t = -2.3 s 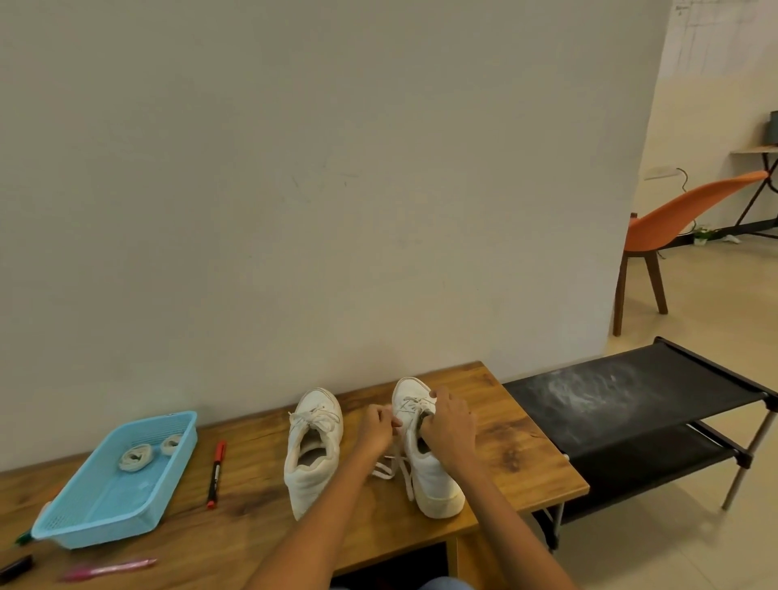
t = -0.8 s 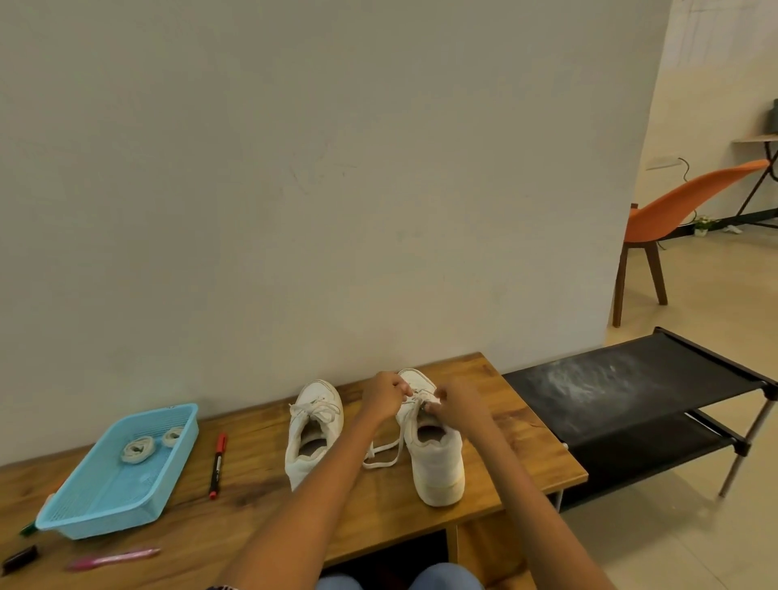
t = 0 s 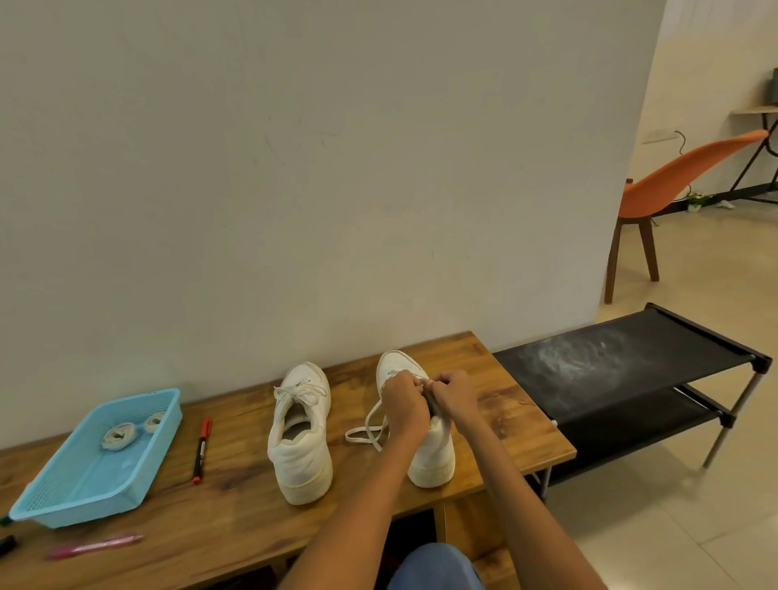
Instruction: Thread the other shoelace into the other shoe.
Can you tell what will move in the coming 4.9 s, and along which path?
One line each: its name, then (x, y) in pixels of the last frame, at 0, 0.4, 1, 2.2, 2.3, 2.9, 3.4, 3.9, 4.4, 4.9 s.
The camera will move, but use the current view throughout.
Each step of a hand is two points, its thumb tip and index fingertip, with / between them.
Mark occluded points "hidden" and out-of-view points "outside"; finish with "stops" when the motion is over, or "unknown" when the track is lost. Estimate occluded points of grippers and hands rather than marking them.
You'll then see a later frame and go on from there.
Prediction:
white shoelace: (382, 410) (383, 409) (383, 408) (430, 378) (434, 377) (434, 377) (415, 382) (414, 380) (413, 376) (416, 371)
left hand: (406, 380)/(419, 385) (412, 373)/(412, 378) (414, 369)/(421, 380) (418, 385)/(395, 357) (417, 386)/(395, 356) (416, 386)/(389, 363) (396, 384)/(392, 397) (392, 377)/(398, 384) (410, 351)/(421, 347) (413, 360)/(402, 365)
right hand: (430, 387)/(428, 398) (427, 387)/(429, 399) (429, 382)/(430, 390) (489, 336)/(480, 333) (513, 310)/(511, 310) (514, 315)/(509, 323) (431, 376)/(430, 380) (436, 375)/(430, 371) (410, 364)/(406, 373) (413, 353)/(410, 366)

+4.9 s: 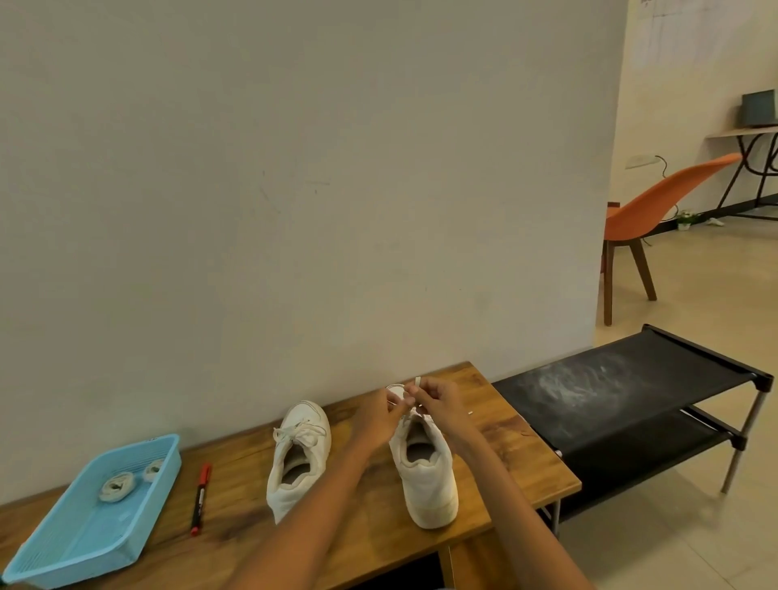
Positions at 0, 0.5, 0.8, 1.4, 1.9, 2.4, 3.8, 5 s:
white shoelace: (413, 406) (410, 401) (404, 371) (402, 355) (397, 352) (397, 352) (399, 366) (416, 409)
left hand: (411, 395)/(400, 401) (390, 344)/(402, 355) (377, 281)/(396, 289) (383, 244)/(391, 245) (383, 243)/(384, 241) (382, 242)/(382, 238) (355, 279)/(370, 276) (415, 408)/(418, 408)
right hand: (409, 388)/(407, 402) (417, 353)/(410, 339) (408, 273)/(394, 268) (412, 246)/(406, 232) (391, 248)/(406, 230) (385, 251)/(398, 228) (408, 247)/(420, 239) (421, 397)/(427, 402)

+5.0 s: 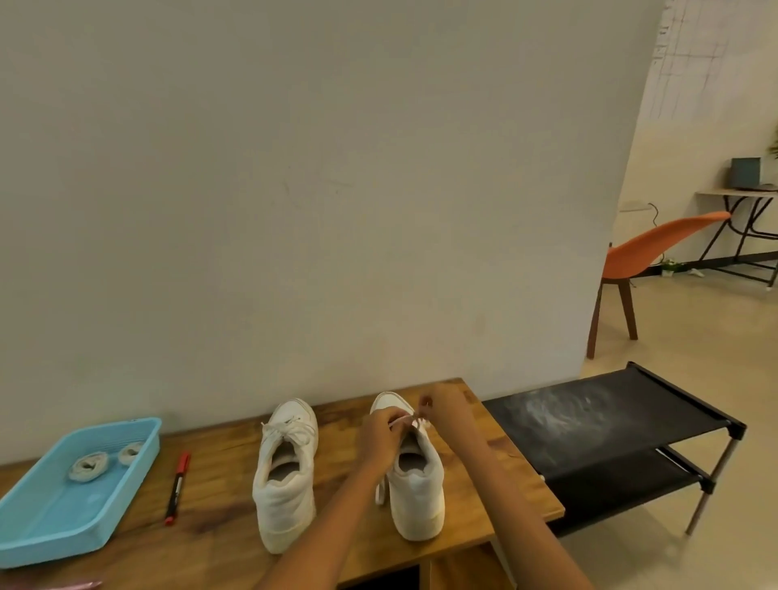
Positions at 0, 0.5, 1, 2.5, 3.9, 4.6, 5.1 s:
left hand: (410, 418)/(413, 419) (400, 417)/(405, 422) (397, 419)/(398, 419) (394, 421)/(402, 429) (397, 411)/(408, 413) (406, 400)/(396, 397) (400, 404)/(400, 408)
right hand: (417, 409)/(421, 413) (411, 424)/(402, 422) (419, 435)/(407, 406) (433, 412)/(436, 405) (425, 397)/(415, 401) (407, 402)/(407, 400) (411, 415)/(404, 405)

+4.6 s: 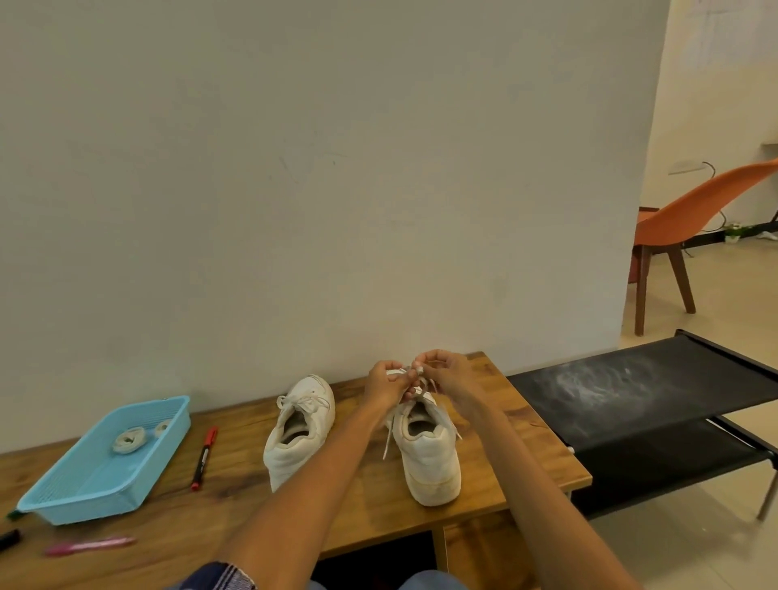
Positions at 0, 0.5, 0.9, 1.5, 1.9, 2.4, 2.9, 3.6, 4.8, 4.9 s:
left hand: (413, 366)/(404, 364) (407, 371)/(409, 375) (415, 369)/(416, 377) (414, 375)/(416, 378) (399, 372)/(405, 374) (405, 377)/(403, 380) (404, 393)/(402, 387) (401, 394)/(404, 389) (398, 368)/(399, 374) (398, 373)/(399, 379)
right hand: (413, 367)/(413, 365) (418, 380)/(411, 370) (416, 378)/(409, 374) (417, 366)/(422, 380) (407, 389)/(409, 391) (420, 388)/(422, 393) (413, 383)/(407, 373) (413, 378)/(408, 379) (409, 383)/(411, 381) (409, 375)/(409, 366)

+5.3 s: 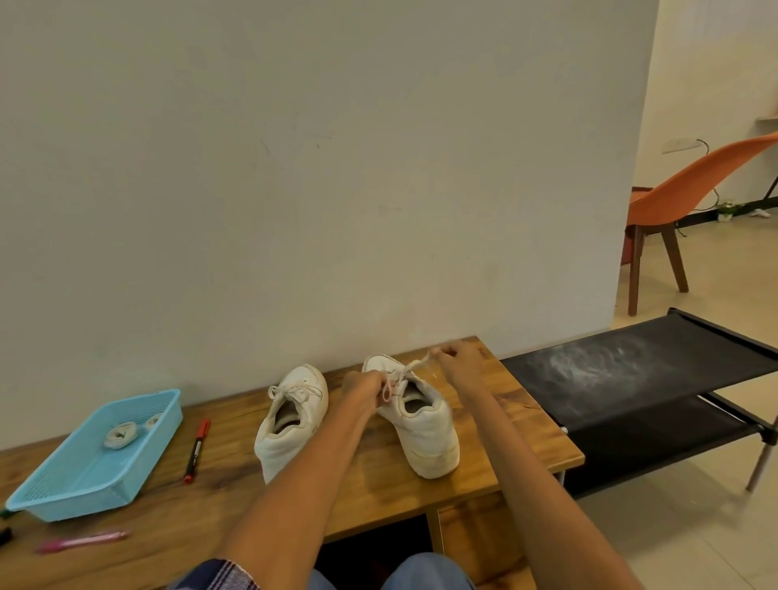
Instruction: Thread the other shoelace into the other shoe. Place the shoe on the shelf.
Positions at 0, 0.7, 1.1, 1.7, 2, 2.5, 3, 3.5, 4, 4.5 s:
white sneaker: (417, 416) (417, 416) (417, 416) (417, 416) (417, 416) (400, 415) (371, 410) (370, 404) (456, 356) (603, 342)
white sneaker: (291, 422) (291, 422) (291, 422) (291, 422) (291, 422) (278, 439) (308, 424) (303, 420) (389, 370) (549, 343)
left hand: (388, 387)/(385, 384) (395, 367)/(394, 368) (378, 353)/(365, 359) (394, 385)/(390, 391) (376, 365)/(364, 373) (328, 446)/(297, 418) (350, 438)/(339, 413) (354, 451)/(339, 422) (456, 391)/(438, 373) (607, 375)/(588, 357)
right hand: (432, 353)/(431, 362) (431, 375)/(432, 380) (436, 376)/(426, 375) (438, 384)/(445, 383) (413, 364)/(438, 352) (392, 446)/(419, 395) (357, 436)/(377, 430) (353, 425)/(385, 410) (461, 356)/(473, 356) (612, 362)/(629, 363)

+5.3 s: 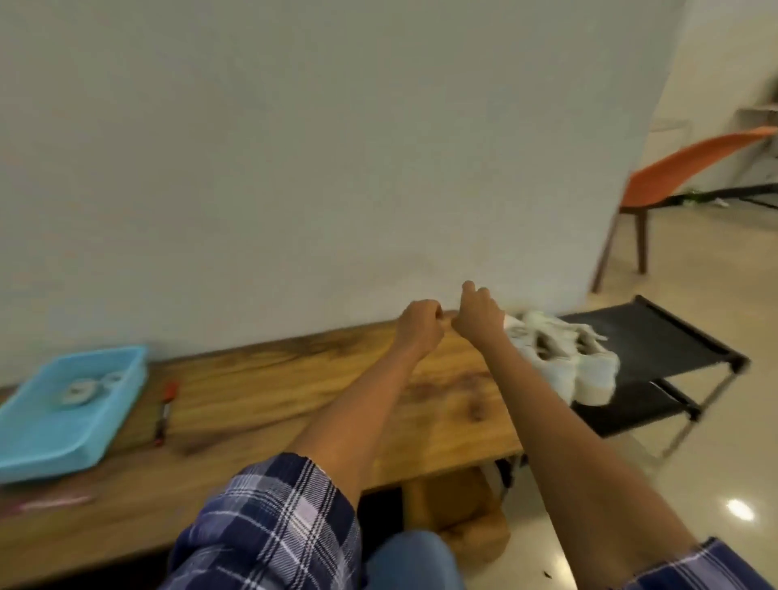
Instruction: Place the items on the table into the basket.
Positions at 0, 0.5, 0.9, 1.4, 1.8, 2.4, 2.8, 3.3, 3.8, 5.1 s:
red and black marker: (164, 414) (164, 414) (164, 414) (164, 414) (164, 408) (161, 399) (59, 378) (71, 411) (70, 422) (55, 423)
pink pen: (49, 502) (49, 502) (49, 502) (49, 502) (49, 502) outside (20, 402) (81, 428) (72, 431) (45, 429)
left hand: (433, 321)/(438, 323) (92, 419)/(109, 412) outside outside outside outside (3, 385)/outside (59, 416)/(53, 420) (36, 418)/(42, 421) outside
right hand: (465, 314)/(468, 295) (173, 382)/(173, 357) (131, 450)/(134, 438) (161, 412)/(159, 410) (158, 420)/(172, 414) (171, 409)/(167, 421) (78, 387)/(89, 383) (73, 400)/(75, 395) (83, 409)/(80, 410) outside

